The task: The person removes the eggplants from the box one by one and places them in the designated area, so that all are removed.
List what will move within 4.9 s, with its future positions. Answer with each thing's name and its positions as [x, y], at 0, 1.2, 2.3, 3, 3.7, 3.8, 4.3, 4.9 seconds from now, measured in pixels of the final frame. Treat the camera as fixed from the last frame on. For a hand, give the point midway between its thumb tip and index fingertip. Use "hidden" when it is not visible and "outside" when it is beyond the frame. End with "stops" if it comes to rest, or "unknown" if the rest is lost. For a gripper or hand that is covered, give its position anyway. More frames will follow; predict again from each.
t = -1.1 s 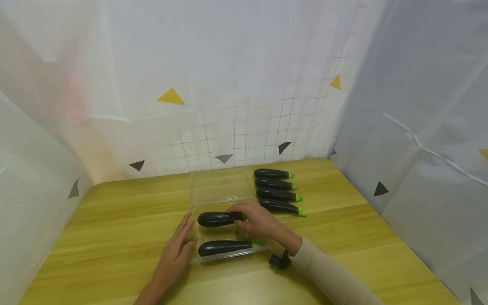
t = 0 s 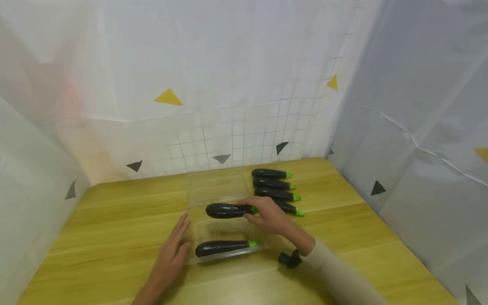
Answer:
dark eggplant with green stem: [231, 210] [255, 204] [274, 204] [278, 207] [278, 213] stops
right hand: [245, 211] [269, 206] [287, 206] [291, 209] [290, 214] stops

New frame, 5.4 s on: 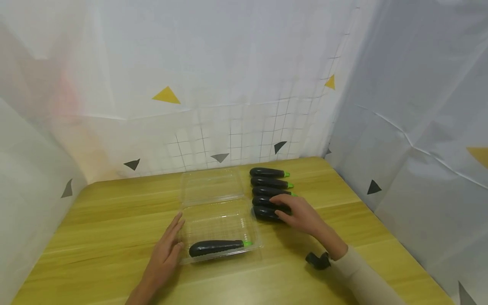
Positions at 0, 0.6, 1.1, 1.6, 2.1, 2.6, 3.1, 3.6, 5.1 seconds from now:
dark eggplant with green stem: [218, 247] [218, 247] [218, 247] [218, 247] [218, 247] [218, 247] [218, 247] [218, 244] [218, 228]
right hand: [278, 207] [261, 207] [250, 210] [237, 220] [229, 230] [226, 236] [226, 241] [227, 241] [227, 227]

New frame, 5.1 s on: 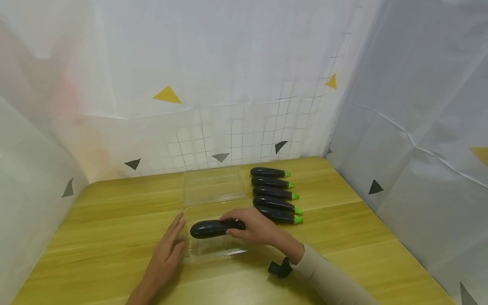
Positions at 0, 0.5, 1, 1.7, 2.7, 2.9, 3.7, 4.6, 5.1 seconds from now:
dark eggplant with green stem: [219, 228] [221, 225] [223, 223] [227, 222] [237, 221] [239, 220] [250, 219] [261, 218] [269, 217]
right hand: [228, 227] [231, 224] [233, 222] [237, 221] [247, 220] [249, 220] [259, 220] [269, 218] [277, 218]

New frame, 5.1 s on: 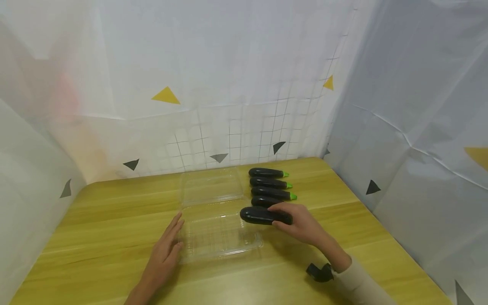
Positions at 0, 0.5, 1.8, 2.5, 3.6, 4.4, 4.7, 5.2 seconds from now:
dark eggplant with green stem: [267, 217] [272, 217] [281, 220] [280, 221] [281, 226] stops
right hand: [275, 218] [281, 218] [290, 219] [289, 222] [289, 227] stops

